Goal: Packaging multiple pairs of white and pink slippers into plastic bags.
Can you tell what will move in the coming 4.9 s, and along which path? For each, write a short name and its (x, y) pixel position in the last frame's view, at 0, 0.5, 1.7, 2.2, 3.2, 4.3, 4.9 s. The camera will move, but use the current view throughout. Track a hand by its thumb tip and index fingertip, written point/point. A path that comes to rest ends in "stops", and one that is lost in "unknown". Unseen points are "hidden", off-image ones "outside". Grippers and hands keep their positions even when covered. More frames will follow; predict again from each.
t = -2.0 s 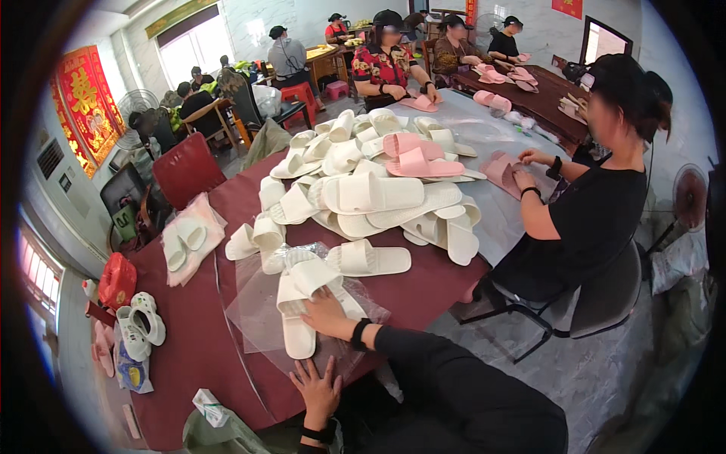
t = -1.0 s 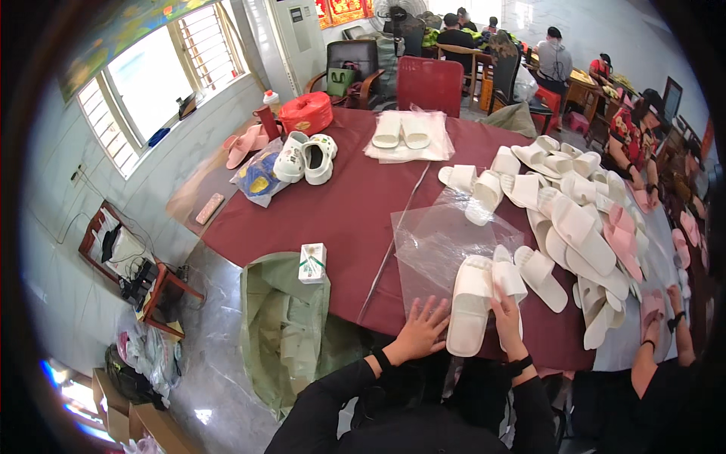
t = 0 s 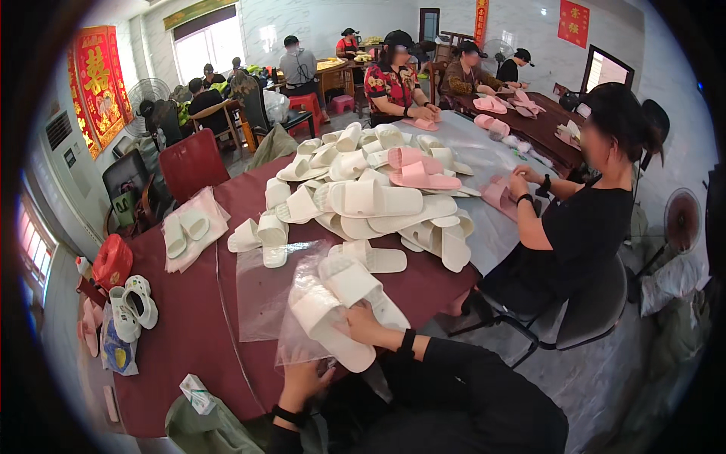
pair of white slippers: (347, 309) (354, 318) (396, 367) (382, 333) (362, 347) (323, 334) (330, 334)
clear plastic bag: (312, 318) (279, 326) (276, 320) (278, 329) (294, 317) (236, 280) (257, 291)
left hand: (324, 366)/(316, 349) (295, 332)/(273, 310) (319, 347)/(320, 332) (323, 353)/(333, 341) (356, 361)/(368, 345) (291, 345)/(278, 332) (290, 344)/(298, 337)
right hand: (333, 326)/(337, 314) (346, 328)/(348, 320) (416, 384)/(395, 370) (384, 356)/(374, 341) (360, 378)/(355, 361) (327, 358)/(320, 333) (337, 355)/(334, 339)

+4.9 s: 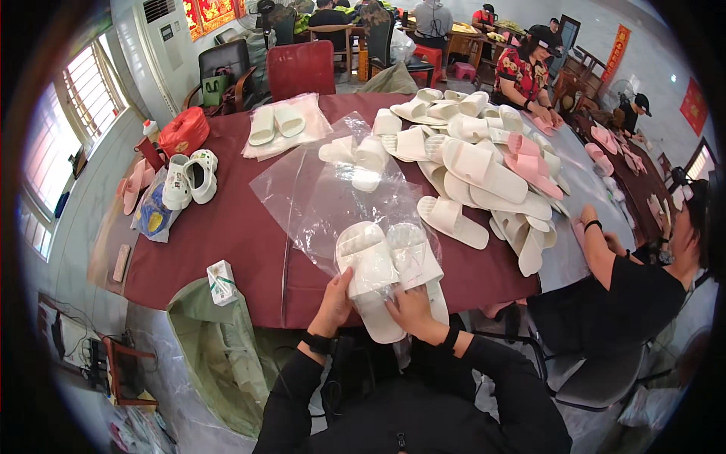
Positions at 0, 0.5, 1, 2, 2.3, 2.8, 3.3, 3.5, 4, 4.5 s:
pair of white slippers: (391, 276) (417, 303) (403, 305) (413, 289) (408, 269) (388, 264) (296, 250) (293, 251) (243, 221) (259, 221)
clear plastic bag: (335, 204) (350, 216) (365, 225) (394, 227) (390, 216) (349, 211) (265, 214) (261, 192) (203, 172) (216, 217)
clear plastic bag: (416, 206) (416, 206) (416, 206) (416, 206) (416, 206) (416, 206) (416, 206) (416, 206) (416, 206) (376, 220)
left hand: (349, 269)/(357, 265) (331, 252)/(335, 257) (345, 247)/(337, 253) (380, 285)/(384, 258) (407, 302)/(416, 269) (365, 262)/(327, 238) (288, 265)/(286, 253) (265, 257)/(263, 241) (220, 226)/(219, 215) (201, 240)/(178, 246)
right hand: (387, 299)/(392, 282) (422, 324)/(416, 311) (406, 330)/(399, 315) (403, 315)/(406, 293) (396, 300)/(398, 278) (389, 291)/(392, 265) (319, 292)/(311, 259) (325, 301)/(306, 268) (404, 248)/(397, 219) (382, 290)/(375, 262)

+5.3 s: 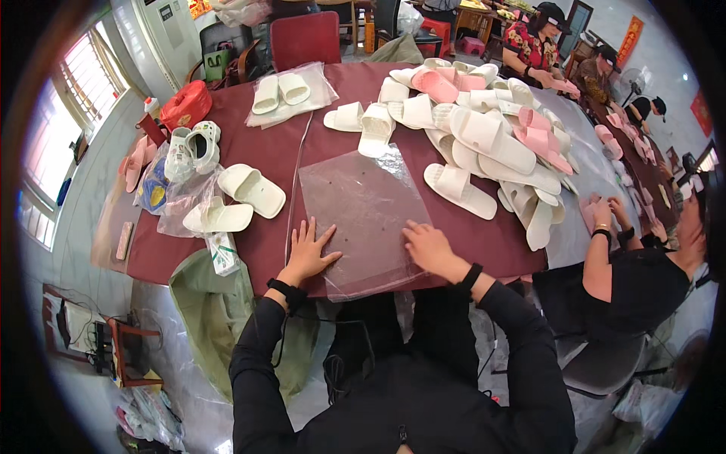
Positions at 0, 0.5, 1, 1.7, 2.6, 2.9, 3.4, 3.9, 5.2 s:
left hand: (339, 256)/(333, 227) (347, 257)/(346, 231) (357, 269)/(357, 242) (361, 258)/(362, 233) (268, 208)/(277, 211) (266, 214)/(280, 225) (277, 207)/(278, 213) (279, 200)/(274, 206) (272, 200)/(272, 201)
right hand: (407, 250)/(402, 235) (417, 263)/(413, 240) (413, 233)/(412, 220) (442, 198)/(436, 189) (383, 172)/(383, 167) (354, 148)/(362, 139) (344, 130)/(355, 128) (354, 157)/(355, 156) (363, 236)/(357, 207)

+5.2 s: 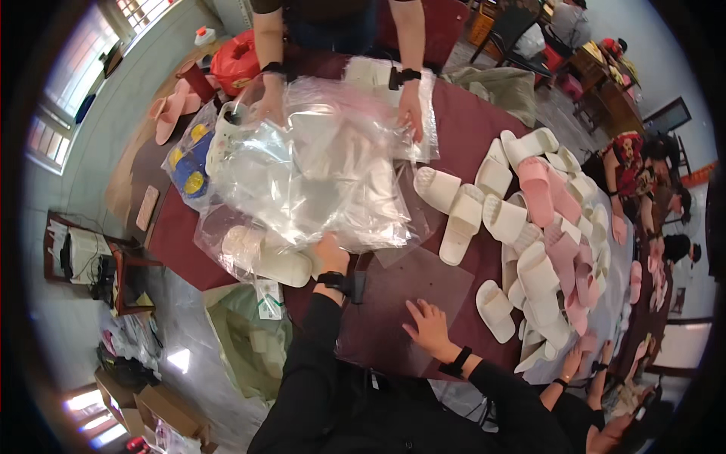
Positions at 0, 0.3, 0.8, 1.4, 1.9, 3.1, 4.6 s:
stack of clear plastic bags: (335, 187) (331, 184) (329, 248) (387, 299) (397, 318) (415, 300) (418, 305)
few loose clear plastic bags: hidden hidden (423, 204) (423, 204) (423, 204) (423, 204) (384, 185)
left hand: (332, 231)/(332, 228) (313, 220)/(315, 216) (299, 242)/(305, 236) (285, 290)/(299, 253) (393, 294)/(394, 289) (380, 308)/(367, 277) (349, 177)/(348, 174)
right hand: (407, 321)/(414, 294) (404, 340)/(406, 313) (405, 305)/(410, 277) (419, 280)/(414, 267) (445, 280)/(427, 283) (466, 278)/(490, 263) (406, 317)/(415, 299)

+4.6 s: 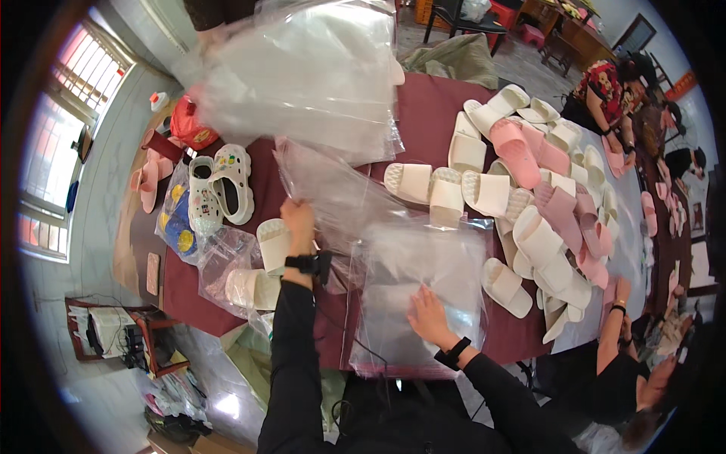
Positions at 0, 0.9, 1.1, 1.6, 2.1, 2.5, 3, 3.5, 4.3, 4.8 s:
few loose clear plastic bags: (335, 199) (431, 318) (439, 342) (485, 335) (525, 340) (517, 323) (523, 342) (542, 334) (491, 343) (438, 340)
left hand: (313, 197)/(311, 194) (387, 350)/(394, 348) (390, 349)/(397, 346) (383, 334)/(388, 327) (377, 329)/(381, 325) (379, 305)/(386, 302) (403, 283)/(387, 285) (412, 290)/(400, 275) (440, 317)/(446, 293) (426, 327)/(449, 301)
right hand: (412, 316)/(416, 296) (491, 285)/(462, 288) (498, 295)/(474, 288) (503, 318)/(498, 314) (549, 335)/(552, 314) (572, 311)/(565, 301) (581, 335)/(578, 332) (577, 344)/(577, 331) (543, 334)/(531, 321) (479, 324)/(473, 319)

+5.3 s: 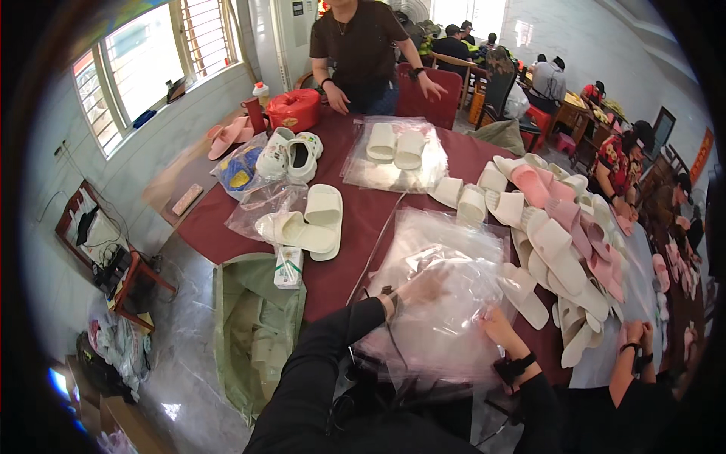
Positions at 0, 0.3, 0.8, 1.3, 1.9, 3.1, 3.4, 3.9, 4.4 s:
few loose clear plastic bags: (445, 301) (438, 286) (439, 286) (441, 284) hidden hidden hidden hidden hidden
left hand: (439, 295)/(453, 274) (403, 252)/(429, 252) (429, 265)/(436, 256) (427, 257)/(417, 227) (363, 232)/(360, 222) (391, 283)/(387, 260) (381, 278)/(380, 255) (394, 277)/(396, 267) (388, 278)/(388, 273)
right hand: (478, 319)/(477, 315) (484, 315)/(483, 311) (487, 309)/(488, 309) (489, 307)/(487, 312) (479, 304)/(477, 312) (452, 314)/(468, 298) (458, 317)/(475, 304) (467, 306)/(472, 288) (548, 251)/(565, 237)

